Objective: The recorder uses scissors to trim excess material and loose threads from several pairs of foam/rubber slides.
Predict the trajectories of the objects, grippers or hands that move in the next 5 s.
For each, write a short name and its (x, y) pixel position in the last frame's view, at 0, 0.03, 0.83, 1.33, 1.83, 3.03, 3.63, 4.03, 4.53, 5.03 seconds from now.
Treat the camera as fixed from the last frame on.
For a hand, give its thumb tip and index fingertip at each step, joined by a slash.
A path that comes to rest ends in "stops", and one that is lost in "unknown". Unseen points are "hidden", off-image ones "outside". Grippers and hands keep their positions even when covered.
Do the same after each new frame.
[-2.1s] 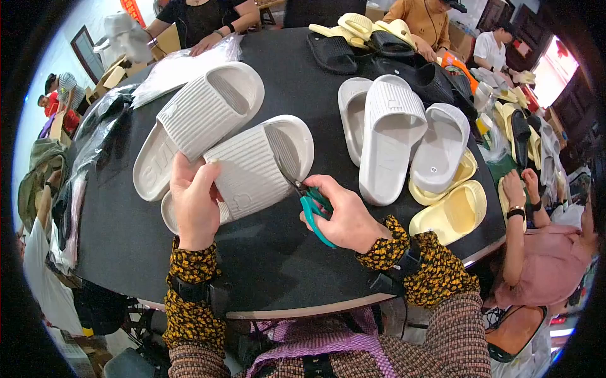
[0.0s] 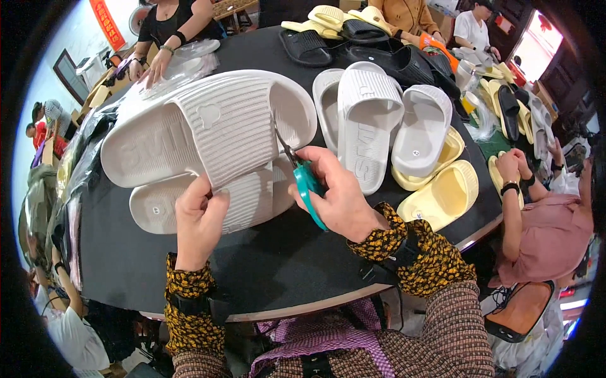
teal-handled scissors: (301, 173) (302, 173) (307, 168) (302, 172) (293, 189) (290, 190) (298, 176) (302, 160) (293, 168) (310, 167)
white ribbed foam slide: (232, 201) (232, 201) (235, 203) (226, 200) (226, 186) (213, 179) (221, 180) (225, 179) (231, 186) (242, 211)
white ribbed foam slide: (208, 128) (209, 127) (212, 129) (205, 127) (183, 131) (163, 140) (168, 136) (168, 135) (179, 148) (203, 171)
left hand: (221, 191)/(228, 170) (220, 191)/(228, 170) (221, 193)/(229, 177) (213, 186)/(221, 166) (197, 180)/(191, 149) (174, 172)/(168, 147) (184, 171)/(176, 148) (196, 176)/(184, 153) (196, 176)/(193, 155) (234, 185)/(230, 162)
right hand: (291, 191)/(299, 156) (291, 192)/(298, 157) (297, 183)/(305, 149) (293, 186)/(299, 152) (290, 204)/(292, 171) (293, 205)/(292, 178) (303, 188)/(301, 162) (308, 174)/(309, 139) (293, 181)/(295, 151) (304, 180)/(303, 153)

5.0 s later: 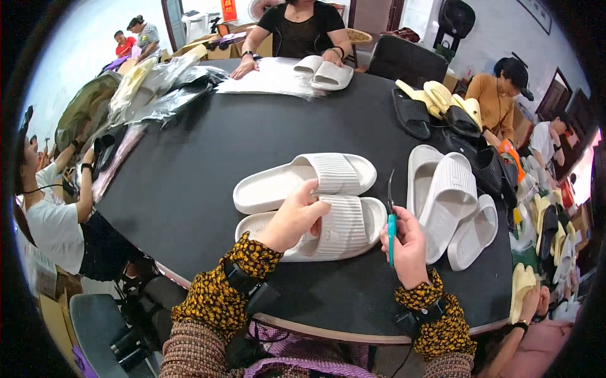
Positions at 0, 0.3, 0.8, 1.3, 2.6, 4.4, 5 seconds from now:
teal-handled scissors: (391, 220) (397, 214) (393, 220) (395, 213) (438, 208) (397, 231) (392, 232)
white ribbed foam slide: (320, 230) (324, 216) (320, 220) (323, 223) (360, 177) (335, 186) (339, 198)
white ribbed foam slide: (303, 180) (308, 163) (331, 159) (324, 172) (257, 129) (299, 152) (311, 158)
left hand: (328, 206)/(327, 184) (318, 189)/(321, 172) (316, 183)/(322, 169) (277, 165)/(272, 152) (269, 168)/(266, 159) (306, 195)/(305, 182) (311, 202)/(308, 192)
right hand: (383, 228)/(390, 206) (387, 222)/(398, 201) (376, 227)/(385, 208) (381, 221)/(388, 202) (426, 206)/(435, 194) (397, 222)/(386, 216) (385, 228)/(383, 219)

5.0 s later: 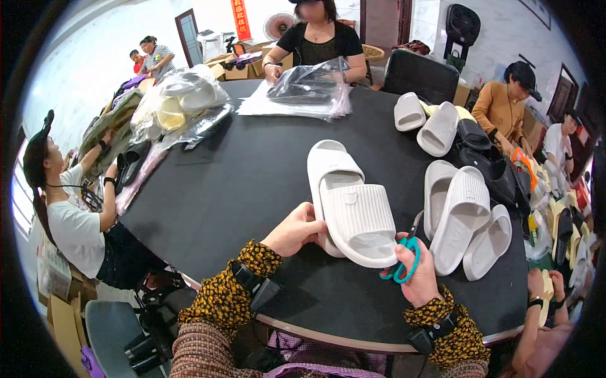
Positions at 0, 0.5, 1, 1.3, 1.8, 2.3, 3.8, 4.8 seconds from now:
teal-handled scissors: (407, 249) (407, 249) (403, 254) (400, 254) (393, 255) (384, 259) (410, 245) (438, 257)
white ribbed foam slide: (358, 217) (358, 217) (366, 218) (364, 218) (359, 221) (349, 221) (394, 195) (484, 200)
white ribbed foam slide: (331, 180) (331, 179) (345, 177) (345, 177) (348, 175) (352, 170) (405, 156) (470, 159)
left hand: (331, 221)/(328, 211) (330, 225)/(327, 214) (339, 220)/(336, 210) (345, 224)/(341, 211) (343, 233)/(341, 209) (341, 229)/(338, 206) (377, 196)/(377, 180) (461, 204)/(453, 188)
right hand: (400, 245)/(399, 236) (402, 245)/(399, 237) (391, 252)/(394, 239) (388, 256)/(395, 239) (375, 266)/(389, 242) (365, 269)/(379, 244) (399, 250)/(407, 226) (432, 259)/(429, 241)

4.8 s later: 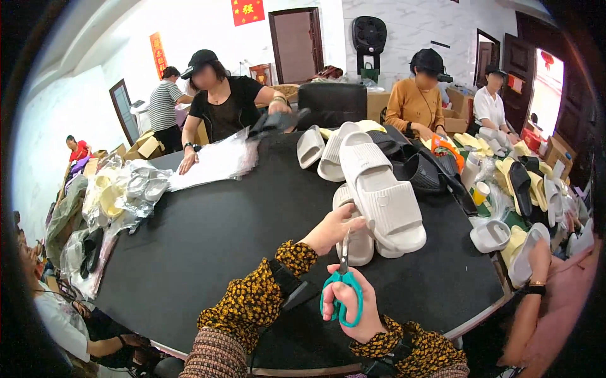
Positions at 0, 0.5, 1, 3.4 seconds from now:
left hand: (366, 220)/(360, 205) (289, 200)/(297, 196) (192, 268)/(230, 262) (287, 346)/(331, 377)
right hand: (334, 285)/(329, 268) (327, 283)/(318, 277) (328, 278)/(320, 277) (331, 280)/(323, 280)

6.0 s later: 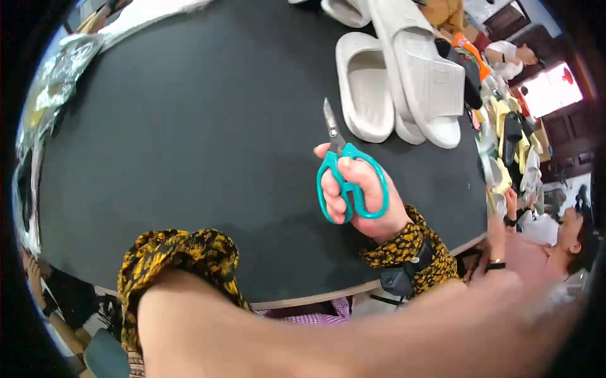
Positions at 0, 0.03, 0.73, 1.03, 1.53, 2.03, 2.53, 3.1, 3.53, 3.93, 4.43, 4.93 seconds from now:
teal-handled scissors: (345, 164) (342, 164) (348, 133) (269, 149) (219, 168) (204, 172) (224, 169) (217, 168) (223, 169) (221, 170) (222, 172) (229, 167)
left hand: (367, 325)/(340, 315) (388, 313)/(363, 300) (349, 110)/(340, 91) (280, 149)/(300, 160) (196, 146)/(233, 158) (175, 149)/(214, 159) (194, 141)/(238, 159) (189, 142)/(230, 156) (192, 141)/(235, 154) (192, 143)/(230, 147) (193, 144)/(231, 158) (201, 143)/(238, 148)
right hand: (339, 156)/(315, 154) (338, 157)/(315, 155) (332, 154)/(342, 108) (282, 186)/(286, 138) outside/(485, 365) (463, 340)/(461, 336) (462, 359)/(462, 349) (459, 366)/(462, 345) outside/(474, 357) outside/(475, 354) outside/(482, 349) outside/(510, 352)

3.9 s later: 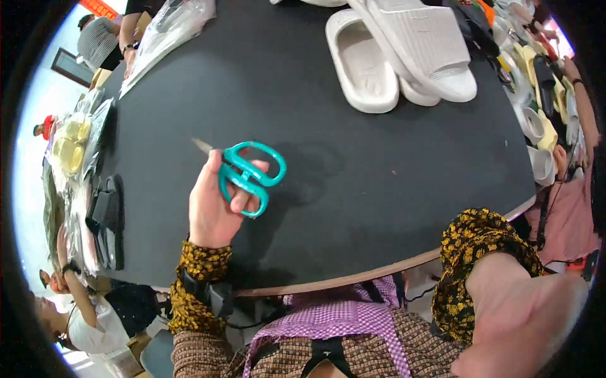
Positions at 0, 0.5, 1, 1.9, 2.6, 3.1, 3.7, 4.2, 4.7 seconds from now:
teal-handled scissors: (240, 167) (238, 169) (246, 164) (243, 154) (257, 130) (282, 177) (292, 190) (292, 149) (296, 151)
pair of black ribbed slides: (106, 220) (106, 220) (106, 220) (106, 220) (106, 220) (106, 220) (111, 210) (165, 164) (169, 165)
left hand: (210, 151)/(243, 147) (209, 152)/(242, 156) (218, 149)/(249, 146) (238, 156)/(253, 138) (214, 166)/(230, 135) (110, 212)/(110, 205) (115, 191)/(118, 193) (183, 163)/(189, 153) (176, 173)/(171, 161)
right hand: outside/(467, 371) outside/(488, 363) unknown

